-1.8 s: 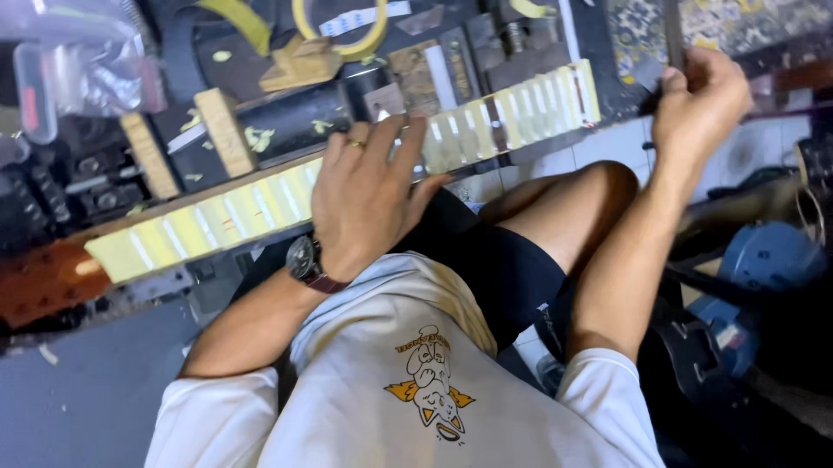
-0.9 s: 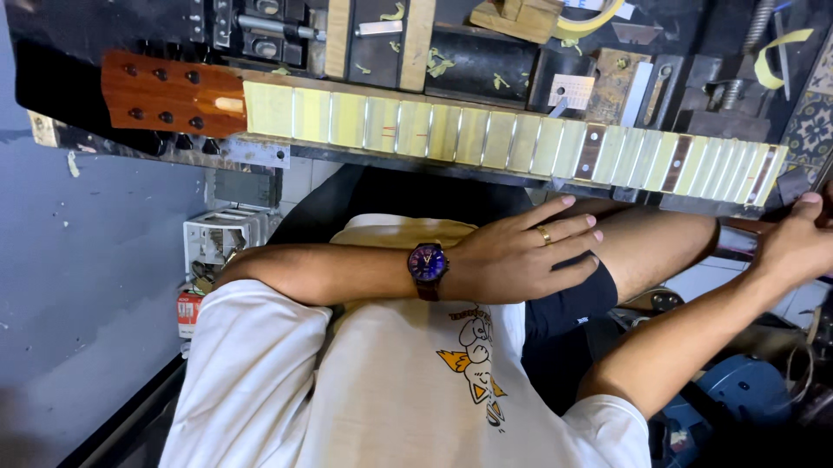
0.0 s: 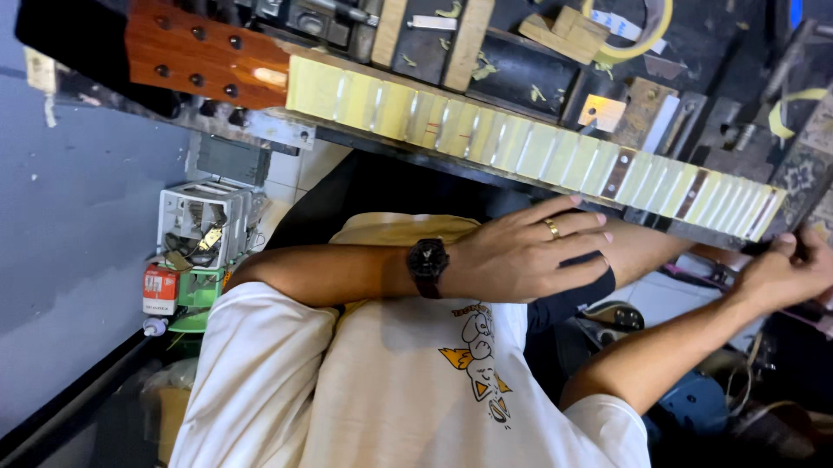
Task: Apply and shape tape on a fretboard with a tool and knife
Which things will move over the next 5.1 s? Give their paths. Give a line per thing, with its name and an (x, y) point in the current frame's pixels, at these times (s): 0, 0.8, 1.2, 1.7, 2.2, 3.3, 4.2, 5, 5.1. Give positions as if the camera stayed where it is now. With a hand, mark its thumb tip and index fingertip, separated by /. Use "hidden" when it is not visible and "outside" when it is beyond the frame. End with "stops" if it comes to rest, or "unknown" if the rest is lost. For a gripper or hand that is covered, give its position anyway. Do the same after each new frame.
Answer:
narrow yellow masking tape strip: (777, 114) (777, 114) (777, 114) (777, 114) (785, 147) (697, 222) (628, 234) stops
left hand: (587, 256)/(592, 263) (562, 253)/(585, 260) (556, 254)/(577, 250) (592, 282)/(601, 282) (673, 234)/(678, 221) (815, 200)/(799, 201) (738, 205)/(709, 206) (707, 209)/(685, 212) (708, 209)/(684, 213)
right hand: (785, 236)/(806, 216) (795, 246)/(808, 232) (798, 248)/(812, 232) unknown

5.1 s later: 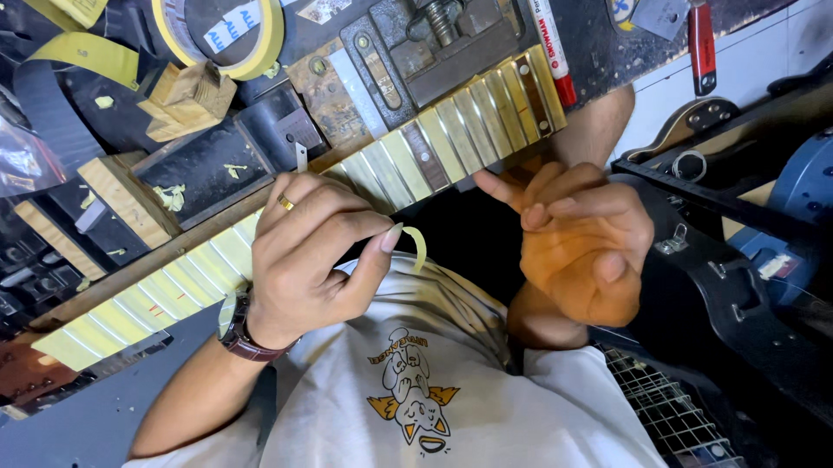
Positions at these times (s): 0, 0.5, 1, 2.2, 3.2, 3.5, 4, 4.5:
narrow yellow masking tape strip: (419, 241) (414, 242) (405, 253) (394, 266) (403, 255) (402, 253) (412, 232) (425, 227)
crinkled yellow masking tape scrap: hidden hidden hidden (619, 12) (538, 145) stops
left hand: (389, 222)/(384, 233) (387, 225)/(381, 239) (379, 235)/(377, 244) (377, 241)/(372, 246) (385, 232)/(378, 241) (379, 234)/(380, 242) (381, 229)/(383, 231) (396, 220)/(394, 224)
right hand: (615, 253)/(561, 214) (520, 198)/(515, 196) (488, 172)/(480, 183) (680, 44)/(684, 51) (585, 145)/(593, 133) (620, 181)/(633, 160) (660, 215)/(660, 212) (497, 257)/(489, 243)

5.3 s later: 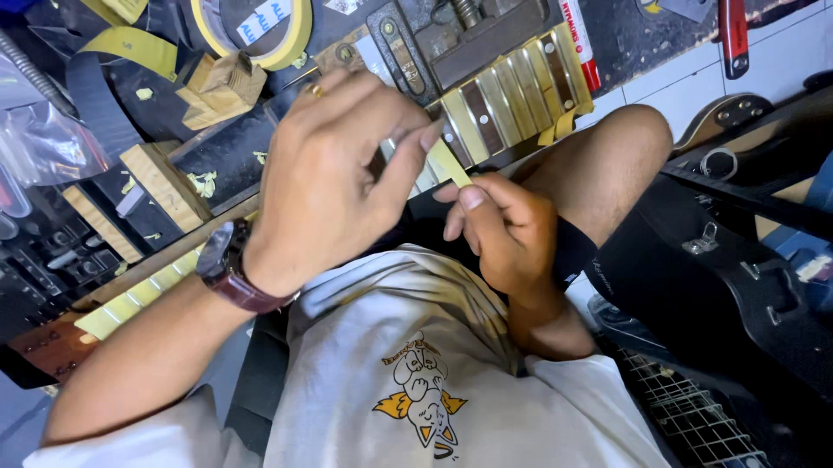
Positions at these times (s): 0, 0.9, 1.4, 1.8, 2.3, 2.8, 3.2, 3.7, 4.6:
narrow yellow masking tape strip: (446, 161) (489, 126) (488, 122) (487, 123) (488, 123) (489, 123) (486, 120) (484, 118) (474, 105)
left hand: (422, 127)/(412, 149) (469, 66)/(452, 87) (465, 66)/(439, 87) (467, 63)/(438, 86) (469, 60)/(440, 83) (468, 59)/(439, 82) (467, 58)/(433, 83) (464, 56)/(437, 89) (458, 56)/(438, 92)
right hand: (470, 191)/(439, 200) (512, 165)/(474, 180) (511, 158)/(474, 182) (510, 156)/(473, 185) (511, 158)/(473, 187) (513, 156)/(476, 189) (509, 161)/(487, 199) (507, 158)/(487, 195) (671, 113)/(564, 48)

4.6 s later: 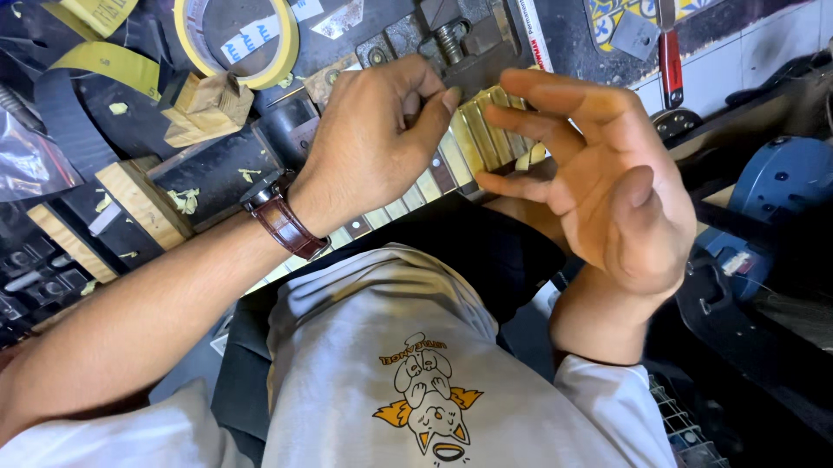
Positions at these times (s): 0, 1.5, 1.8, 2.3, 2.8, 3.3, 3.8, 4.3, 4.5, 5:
flat steel knife blade: hidden hidden hidden hidden hidden hidden hidden hidden (537, 227) (477, 138)
left hand: (447, 93)/(430, 124) (444, 71)/(414, 127) (450, 77)/(423, 129) (446, 72)/(426, 118) (441, 70)/(441, 87) (326, 240)/(310, 217) (293, 220)/(294, 208) (303, 228)/(300, 214) (386, 224)/(375, 204) (449, 180)/(428, 146)
right hand: (641, 176)/(548, 103) (587, 111)/outside (479, 247)/(484, 173) (434, 182)/(445, 101) (450, 184)/(457, 110) (551, 190)/(543, 184) (376, 211)/(388, 196) (469, 278)/(484, 236) (533, 250)/(557, 210) (492, 160)/(497, 137)

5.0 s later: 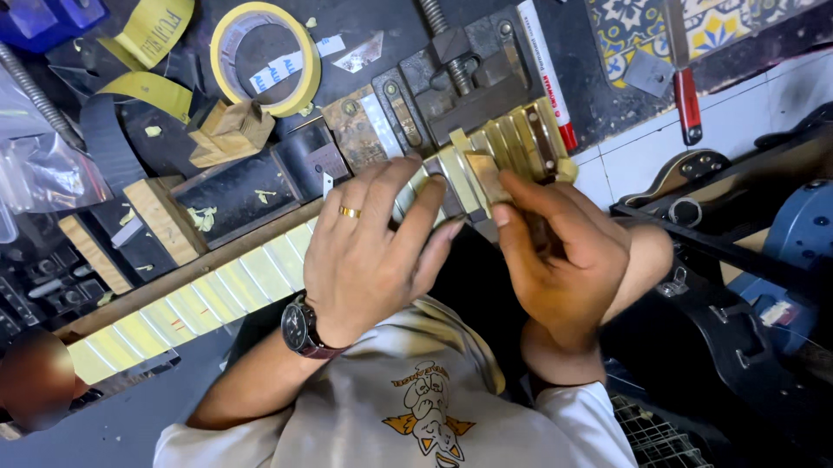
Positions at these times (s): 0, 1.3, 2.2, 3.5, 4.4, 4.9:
flat steel knife blade: (487, 179) (481, 164) (489, 235) (510, 226) (508, 224) (544, 224)
left hand: (456, 220)/(437, 186) (463, 225)/(448, 190) (473, 239)/(475, 194) (463, 242)/(483, 208) (463, 243)/(480, 203) (458, 235)/(456, 191)
right hand: (501, 202)/(507, 180) (523, 192)/(491, 183) (548, 257)/(515, 249) (524, 240)/(521, 219) (520, 240)/(518, 217) (559, 240)/(561, 216)

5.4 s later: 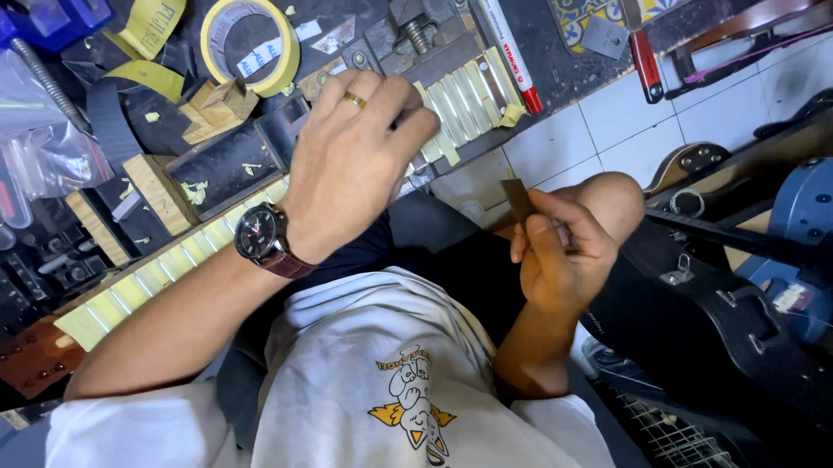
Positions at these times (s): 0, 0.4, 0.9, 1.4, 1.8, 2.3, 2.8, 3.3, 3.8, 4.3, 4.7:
crinkled yellow masking tape scrap: (512, 114) (512, 114) (512, 114) (512, 114) (512, 114) (512, 114) (512, 114) (512, 114) (522, 135) (492, 207) (480, 209)
flat steel knife blade: (518, 200) (542, 191) (564, 143) (581, 112) (559, 44) (546, 52) stops
left hand: (410, 118)/(415, 127) outside/(319, 3) (457, 123)/outside (461, 150)/(461, 8) (467, 165)/(437, 45) (354, 259)/(385, 260) (279, 215)/(280, 219) (232, 188)/(228, 210) (355, 214)/(340, 176) (471, 224)/(472, 210) (443, 225)/(467, 215)
right hand: (534, 214)/(535, 193) (557, 204)/(560, 184) (573, 159)/(577, 139) (587, 131)/(594, 103) (569, 58)/(574, 40) (536, 185)/(531, 173) (497, 212)/(493, 203) (502, 132)/(522, 93) (519, 138)/(526, 125) (502, 205)/(524, 188) (513, 191)/(534, 183)

